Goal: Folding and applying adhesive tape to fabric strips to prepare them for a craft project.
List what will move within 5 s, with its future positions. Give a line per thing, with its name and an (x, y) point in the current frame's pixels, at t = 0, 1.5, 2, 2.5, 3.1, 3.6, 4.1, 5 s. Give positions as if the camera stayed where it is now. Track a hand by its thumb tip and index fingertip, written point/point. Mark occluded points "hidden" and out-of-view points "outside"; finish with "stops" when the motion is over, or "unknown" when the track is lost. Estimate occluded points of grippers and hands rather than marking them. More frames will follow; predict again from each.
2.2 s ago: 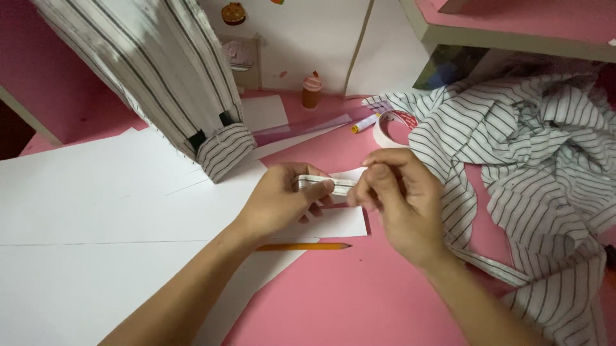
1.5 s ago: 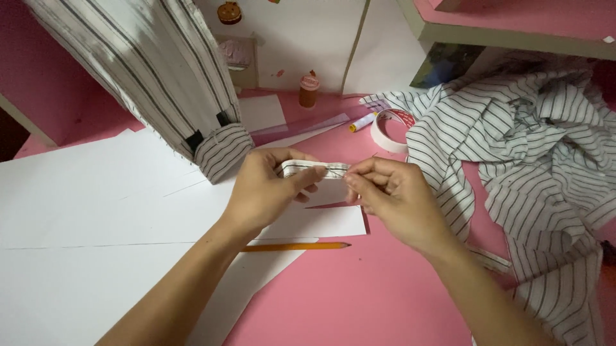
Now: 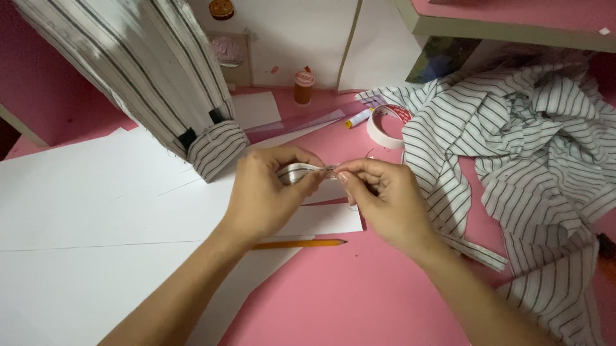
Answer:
narrow striped fabric strip: (328, 173) (336, 160) (341, 160) (332, 179) (336, 192) (340, 196) (340, 198) (324, 183)
left hand: (324, 175)/(329, 169) (316, 169)/(330, 166) (315, 167)/(324, 168) (313, 184)/(321, 183) (323, 197)/(322, 197) (307, 199)/(309, 207) (313, 201)/(314, 199) (314, 189)/(315, 181)
right hand: (342, 176)/(331, 170) (335, 175)/(325, 175) (366, 161)/(359, 155) (348, 165)/(337, 171) (344, 174)/(344, 174) (393, 171)/(395, 177) (380, 141)/(364, 132) (345, 184)/(333, 184)

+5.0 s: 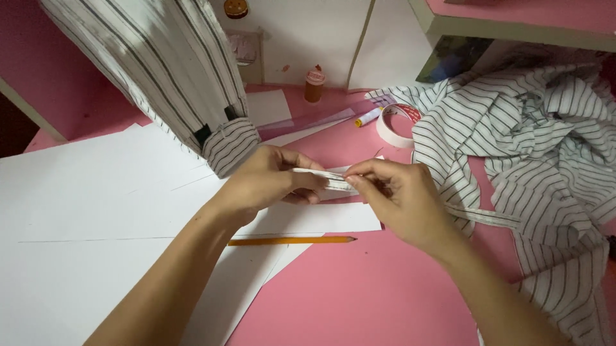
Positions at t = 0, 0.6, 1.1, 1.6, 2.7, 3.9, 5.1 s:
narrow striped fabric strip: (335, 181) (336, 181) (339, 178) (358, 158) (349, 159) (355, 174) (357, 179)
left hand: (325, 187)/(326, 179) (328, 185)/(327, 179) (326, 182)/(335, 176) (331, 178)/(346, 176) (320, 168)/(335, 167) (327, 182)/(346, 187) (333, 184)/(347, 190)
right hand: (356, 183)/(344, 181) (357, 183)/(341, 181) (355, 182)/(348, 188) (356, 166)/(348, 170) (366, 162)/(354, 165) (387, 164)/(396, 168) (375, 177)/(383, 180)

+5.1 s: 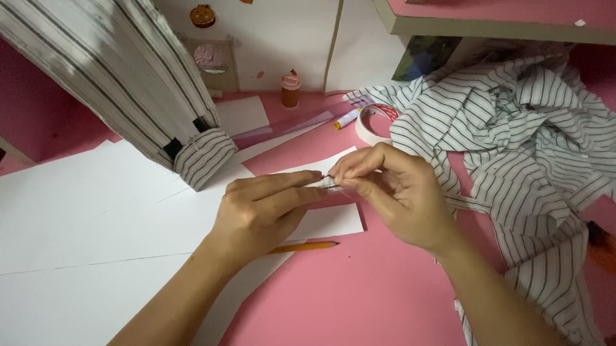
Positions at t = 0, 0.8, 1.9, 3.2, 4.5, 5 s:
narrow striped fabric strip: (330, 184) (332, 191) (339, 181) (309, 178) (333, 175) (321, 175)
left hand: (308, 190)/(321, 195) (312, 191)/(325, 184) (313, 181)/(314, 183) (313, 182)/(313, 181) (300, 174)/(309, 171) (303, 174)/(307, 172)
right hand: (347, 181)/(356, 183) (332, 183)/(330, 182) (351, 152)/(350, 152) (321, 187)/(318, 194) (377, 138)/(363, 127) (338, 171)/(328, 167)

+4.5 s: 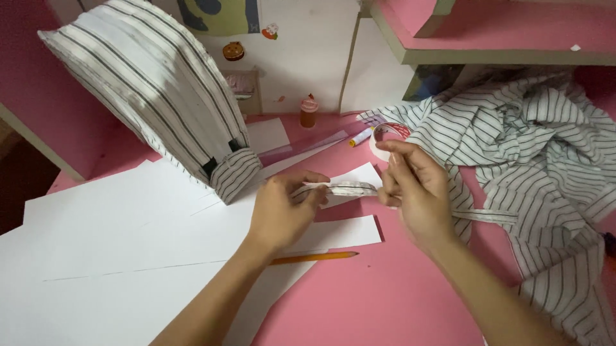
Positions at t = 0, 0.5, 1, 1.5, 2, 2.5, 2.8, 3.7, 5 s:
narrow striped fabric strip: (352, 189) (342, 189) (344, 187) (341, 186) (342, 188) (344, 188) (354, 184) (361, 177) (354, 173)
left hand: (323, 188)/(330, 185) (325, 188)/(329, 186) (333, 189)/(334, 186) (335, 191)/(334, 183) (338, 191)/(338, 184) (335, 198)/(340, 191) (340, 204)/(344, 194) (333, 202)/(344, 194) (320, 183)/(329, 176)
right hand: (393, 155)/(380, 145) (358, 185)/(348, 182) (355, 194)/(346, 181) (353, 193)/(346, 193) (351, 193)/(345, 194) (351, 193)/(345, 199) (352, 195)/(351, 200) (354, 189)/(348, 199) (343, 193)/(338, 187)

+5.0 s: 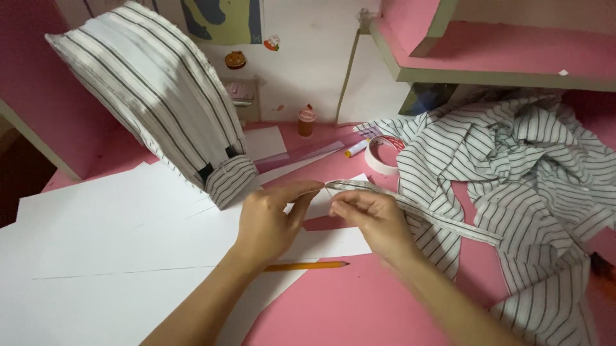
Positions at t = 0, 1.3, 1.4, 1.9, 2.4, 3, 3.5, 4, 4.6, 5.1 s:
narrow striped fabric strip: (346, 185) (342, 214) (336, 213) (340, 213) (347, 233) (351, 240) (349, 227) (338, 208) stops
left hand: (312, 193)/(321, 187) (322, 216)/(334, 207) (322, 217)/(334, 211) (330, 214)/(333, 208) (327, 227)/(334, 221) (334, 238)/(340, 231) (327, 224)/(332, 219) (314, 211)/(330, 215) stops
right hand: (335, 203)/(331, 197) (342, 200)/(337, 189) (339, 210)/(334, 202) (345, 198)/(347, 208) (366, 177)/(363, 177) (391, 160)/(379, 158) (352, 195)/(348, 189) (354, 207)/(345, 213) stops

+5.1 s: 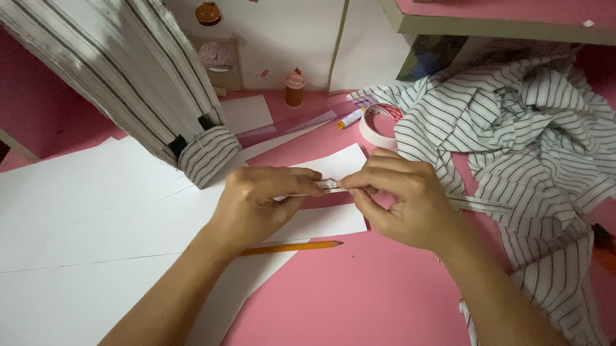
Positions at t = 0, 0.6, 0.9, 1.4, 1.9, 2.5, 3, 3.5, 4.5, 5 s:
narrow striped fabric strip: (332, 185) (332, 185) (332, 186) (332, 197) (335, 211) (340, 208) (351, 208) (343, 195) (340, 197) (344, 202)
left hand: (305, 189)/(326, 193) (305, 188)/(325, 191) (305, 189)/(326, 194) (314, 193)/(331, 194) (316, 196)/(330, 194) (320, 199)/(328, 192) (322, 200)/(330, 191) (321, 193)/(327, 196) stops
right hand: (349, 183)/(340, 190) (352, 183)/(339, 193) (352, 184)/(342, 195) (349, 187)/(336, 196) (345, 190)/(334, 198) (336, 192)/(325, 183) (359, 171)/(336, 157) (355, 176)/(337, 179) (356, 178)/(333, 183) (360, 179)/(340, 186)

